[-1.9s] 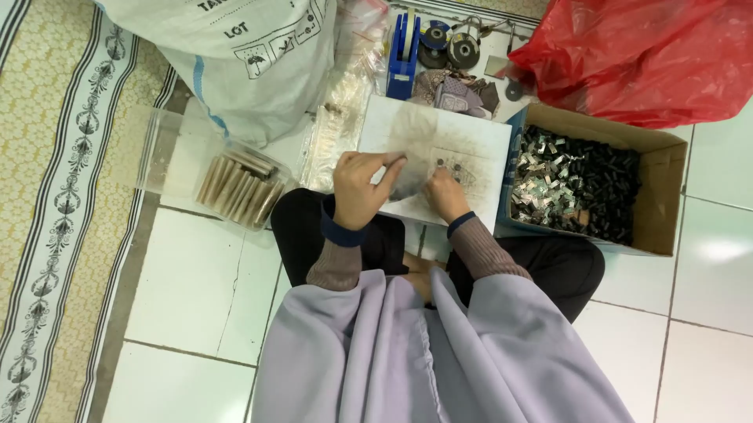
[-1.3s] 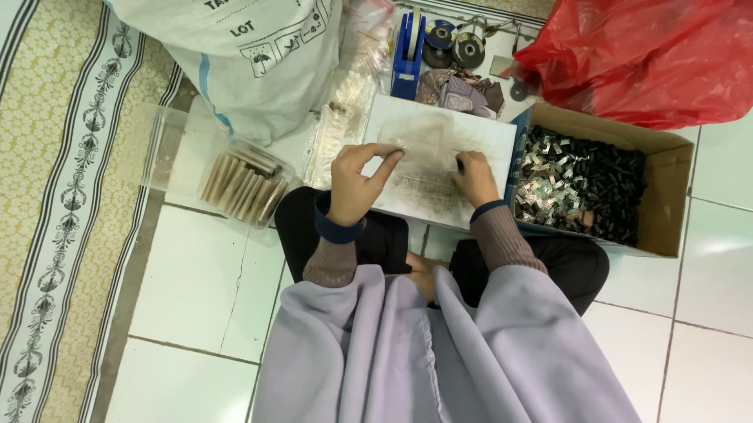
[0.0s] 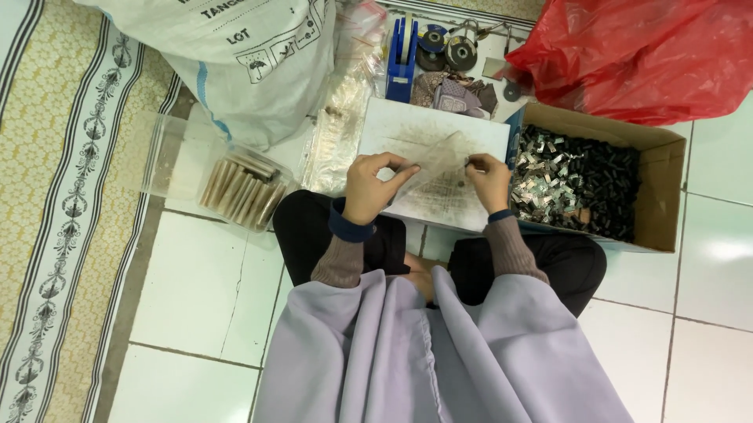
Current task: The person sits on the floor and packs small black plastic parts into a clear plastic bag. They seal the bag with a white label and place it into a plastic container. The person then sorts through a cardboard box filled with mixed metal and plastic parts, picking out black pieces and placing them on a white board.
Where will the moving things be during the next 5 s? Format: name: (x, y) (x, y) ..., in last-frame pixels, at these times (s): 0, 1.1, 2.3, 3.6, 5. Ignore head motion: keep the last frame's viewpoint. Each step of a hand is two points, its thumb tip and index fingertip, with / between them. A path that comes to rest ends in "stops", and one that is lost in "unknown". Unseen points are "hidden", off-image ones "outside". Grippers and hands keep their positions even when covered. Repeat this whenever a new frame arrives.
clear plastic bag of black parts: (428, 167) (445, 163) (436, 182) (463, 139) (435, 136)
small black plastic part: (469, 163) (472, 167) (443, 162) hidden hidden
left hand: (420, 167)/(411, 165) (420, 167)/(409, 162) (428, 178)/(427, 175) (443, 207)/(434, 153) (445, 200)/(436, 176)
right hand: (467, 167)/(467, 159) (469, 178)/(473, 168) (444, 161)/(448, 155) (488, 169)/(483, 169) (461, 193)/(466, 165)

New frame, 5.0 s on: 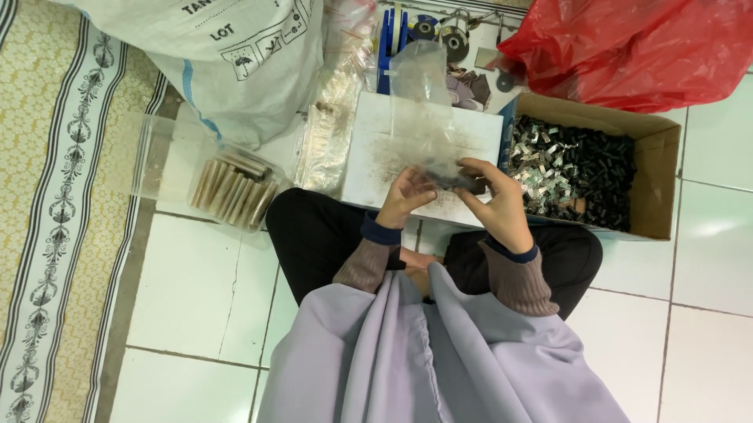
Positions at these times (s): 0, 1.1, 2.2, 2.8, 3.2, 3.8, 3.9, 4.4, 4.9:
clear plastic bag of black parts: (428, 132) (430, 153) (462, 146) (445, 164) (434, 154) (458, 153) (462, 160) (450, 177) (448, 192)
left hand: (440, 196)/(430, 171) (436, 200)/(449, 156) (427, 175)/(424, 187) (429, 186)/(427, 194) (422, 172)/(408, 147) (450, 149)/(456, 143) (453, 155)/(460, 149) (453, 181)/(456, 166) (462, 200)/(460, 151)
right hand: (456, 189)/(460, 160) (457, 188)/(463, 152) (481, 158)/(474, 146) (471, 160)/(464, 140) (459, 158)/(476, 144) (466, 159)/(464, 141) (472, 170)/(472, 172) (463, 185)/(464, 194) (464, 188)/(460, 195)

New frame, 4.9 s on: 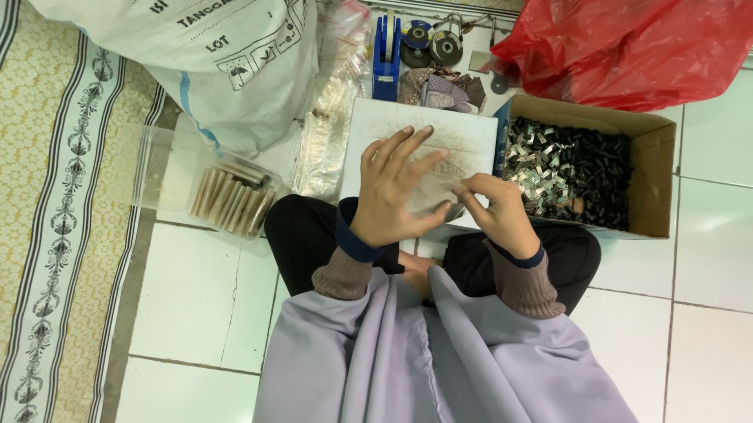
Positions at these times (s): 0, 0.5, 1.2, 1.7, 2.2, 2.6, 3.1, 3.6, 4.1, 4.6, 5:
clear plastic bag of black parts: (440, 192) (436, 207) (421, 184) (433, 159) (421, 147) (419, 146) (422, 153) (418, 146) (416, 143) (417, 151) (416, 151)
left hand: (453, 199)/(449, 151) (443, 195)/(435, 194) (395, 177)/(390, 158) (408, 174)/(407, 170) (415, 170)/(414, 159) (424, 184)/(415, 162) (417, 195)/(418, 178) (419, 190)/(421, 180) (420, 186)/(415, 182) (415, 187)/(404, 161) (430, 201)/(416, 171)
right hand: (457, 188)/(454, 194) (444, 207)/(442, 212) (448, 202)/(443, 214) (462, 149)/(453, 159) (420, 178)/(422, 160) (421, 195)/(419, 168) (432, 193)/(432, 177) (428, 190)/(425, 178) (428, 194)/(426, 180) (436, 195)/(434, 174) (417, 210)/(414, 184)

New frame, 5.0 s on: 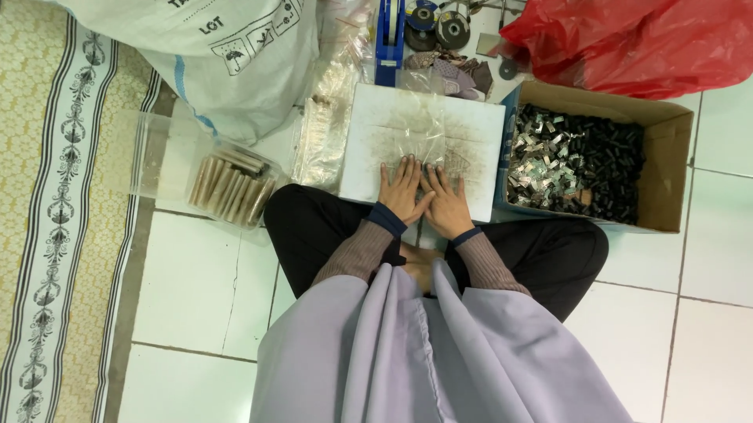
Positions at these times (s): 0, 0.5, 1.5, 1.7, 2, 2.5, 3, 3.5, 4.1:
clear plastic bag of black parts: (421, 139) (426, 143) (429, 148) (428, 147) (422, 144) (422, 143) (428, 134) (430, 140) (424, 165)
left hand: (434, 192)/(421, 160) (426, 186)/(419, 161) (420, 180)/(414, 155) (416, 160)/(417, 131) (414, 148)/(414, 113) (416, 101)/(400, 81) (425, 81)/(422, 62) (415, 96)/(420, 87) (418, 142)/(412, 134)
right hand: (422, 201)/(419, 173) (431, 188)/(431, 173) (424, 181)/(424, 166) (420, 174)/(422, 148) (422, 148)/(430, 121) (442, 106)/(461, 81) (450, 82)/(459, 72) (466, 104)/(470, 96) (459, 153)/(459, 144)

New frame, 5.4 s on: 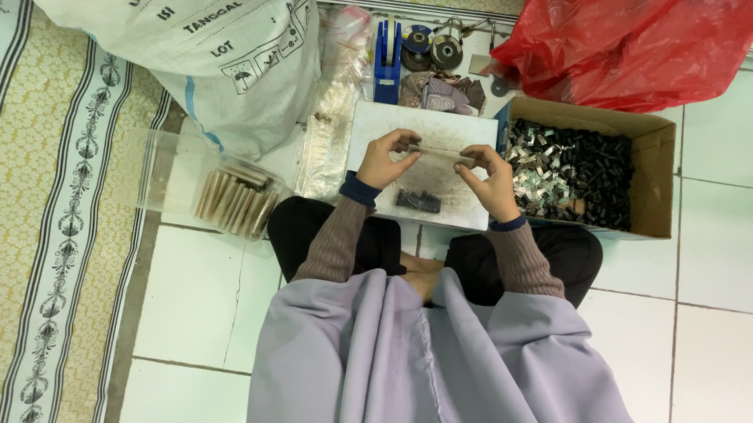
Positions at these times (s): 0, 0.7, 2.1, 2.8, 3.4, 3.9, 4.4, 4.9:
left hand: (420, 154)/(419, 137) (420, 159)/(421, 143) (412, 159)/(419, 158) (420, 160)/(423, 151) (422, 159)/(424, 143) (418, 167)/(418, 160) (425, 164)/(421, 155) (428, 172)/(430, 161)
right hand: (457, 166)/(463, 153) (457, 166)/(452, 156) (457, 172)/(451, 170) (456, 167)/(455, 165) (455, 167)/(457, 157) (447, 178)/(448, 167) (453, 170)/(450, 162) (459, 180)/(458, 171)

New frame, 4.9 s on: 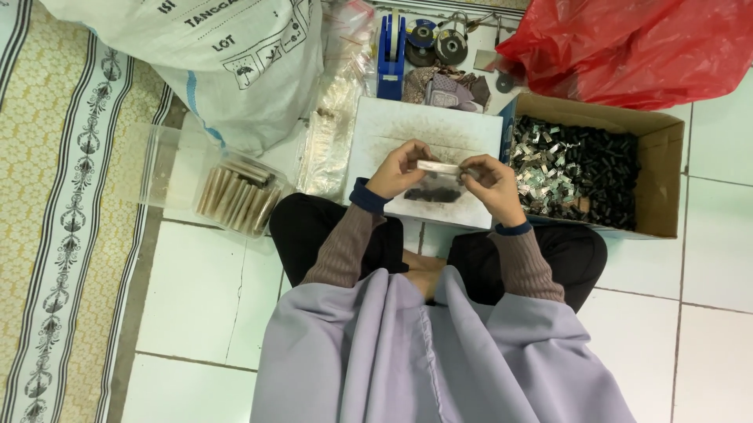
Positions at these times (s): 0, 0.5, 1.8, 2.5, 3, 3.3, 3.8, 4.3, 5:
clear plastic bag of black parts: (435, 182) (448, 185) (448, 191) (444, 189) (446, 191) (445, 192) (440, 189) (417, 169) (385, 175)
left hand: (430, 168)/(432, 158) (445, 175)/(452, 163) (445, 167)/(458, 166) (434, 175)/(445, 174) (446, 190)/(451, 179) (445, 192)/(449, 178) (439, 181)/(443, 173) (415, 166)/(415, 152) (380, 162)/(383, 158)
right hand: (461, 177)/(460, 167) (469, 177)/(477, 156) (472, 180)/(471, 168) (464, 187)/(463, 171) (466, 182)/(466, 170) (463, 182)/(464, 170) (455, 178)/(456, 163) (440, 156)/(442, 146) (407, 76)/(411, 76)

